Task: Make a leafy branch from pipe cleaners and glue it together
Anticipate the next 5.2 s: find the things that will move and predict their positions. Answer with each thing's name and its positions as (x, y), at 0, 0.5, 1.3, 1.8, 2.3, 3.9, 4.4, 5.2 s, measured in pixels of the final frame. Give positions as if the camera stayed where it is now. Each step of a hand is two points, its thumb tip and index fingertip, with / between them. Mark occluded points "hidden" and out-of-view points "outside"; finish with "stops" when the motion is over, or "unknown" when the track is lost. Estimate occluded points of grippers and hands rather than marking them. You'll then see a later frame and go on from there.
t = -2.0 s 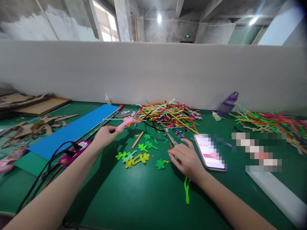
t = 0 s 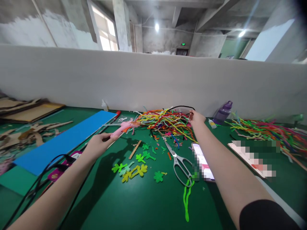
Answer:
pink hot glue gun: (124, 127) (125, 126) (127, 126) (138, 130) (152, 151) (131, 176) (132, 176) (129, 175)
black pipe cleaner: (176, 107) (170, 87) (163, 102) (160, 109) stops
left hand: (120, 136)/(116, 136) (120, 135)/(116, 135) (122, 136)/(119, 136) (129, 144)/(125, 137) (141, 178)/(142, 168) (135, 180)/(134, 196) (136, 180)/(132, 194) (132, 178)/(130, 191)
right hand: (191, 106)/(191, 107) (186, 74)/(184, 77) unknown

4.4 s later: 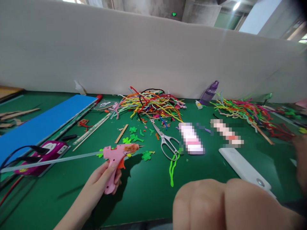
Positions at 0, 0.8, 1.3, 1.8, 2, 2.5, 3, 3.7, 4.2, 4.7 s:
pink hot glue gun: (116, 158) (113, 158) (111, 155) (114, 156) (119, 155) (121, 155) (121, 154) (125, 153) (125, 156) (127, 158)
green pipe cleaner leaf: (147, 156) (147, 156) (145, 154) (146, 146) stops
left hand: (120, 162)/(118, 174) (116, 160)/(115, 172) (116, 158)/(117, 170) (119, 158)/(123, 161) (125, 159)/(128, 163) (129, 159)/(131, 161) (129, 163)/(129, 169) (125, 159)/(132, 165) (123, 163)/(130, 170) (123, 172)/(133, 166)

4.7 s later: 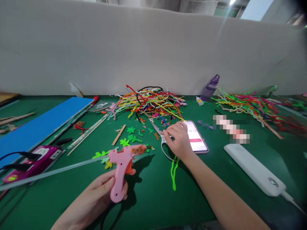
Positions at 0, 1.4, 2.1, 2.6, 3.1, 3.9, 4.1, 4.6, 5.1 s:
left hand: (117, 177)/(129, 170) (115, 173)/(121, 171) (116, 175)/(121, 172) (118, 175)/(123, 172) (119, 176)/(124, 173) (121, 174)/(127, 170) stops

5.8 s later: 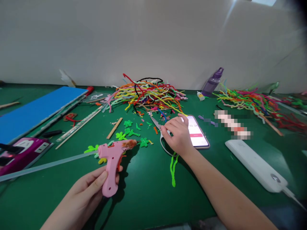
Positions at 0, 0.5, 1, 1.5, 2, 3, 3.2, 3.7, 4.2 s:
left hand: (112, 173)/(118, 168) (112, 174)/(118, 169) (110, 175)/(117, 170) (112, 175)/(117, 170) (113, 175)/(118, 169) (115, 171)/(119, 165) (112, 172)/(117, 166) (102, 175)/(108, 165) (101, 174)/(108, 164)
right hand: (162, 127)/(165, 133) (162, 127)/(165, 133) (163, 127)/(165, 133) (163, 127)/(164, 133) (161, 129)/(162, 134) (160, 130)/(160, 133) (160, 130)/(160, 133) (161, 129)/(161, 133) (164, 122)/(163, 125)

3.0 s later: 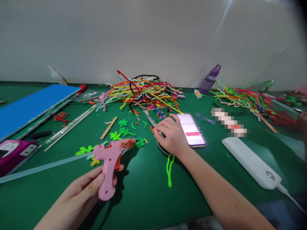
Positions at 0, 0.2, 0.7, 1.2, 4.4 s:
pink hot glue gun: (110, 158) (108, 160) (101, 160) (100, 162) (99, 117)
left hand: (107, 175)/(112, 167) (104, 176)/(111, 168) (94, 179)/(101, 167) (92, 178)/(101, 166) (98, 118)/(99, 117)
right hand: (155, 129)/(156, 133) (155, 129)/(156, 133) (156, 128)/(157, 132) (160, 121)/(159, 125) (157, 129)/(153, 130)

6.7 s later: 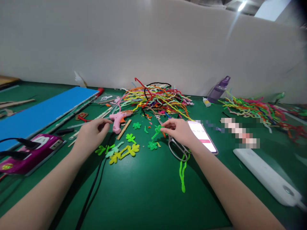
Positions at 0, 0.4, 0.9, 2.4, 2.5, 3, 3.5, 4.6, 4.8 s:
green pipe cleaner leaf with stem: (157, 132) (158, 134) (168, 137) (161, 131) (166, 134) (161, 131) (158, 135) (157, 138) (156, 138)
right hand: (161, 130)/(162, 129) (161, 130)/(162, 128) (166, 132)/(159, 134) (167, 133)/(161, 135) (170, 129)/(164, 128) (167, 128)/(170, 129) (161, 130)/(164, 130) (159, 133)/(162, 133) (159, 131)/(162, 132)

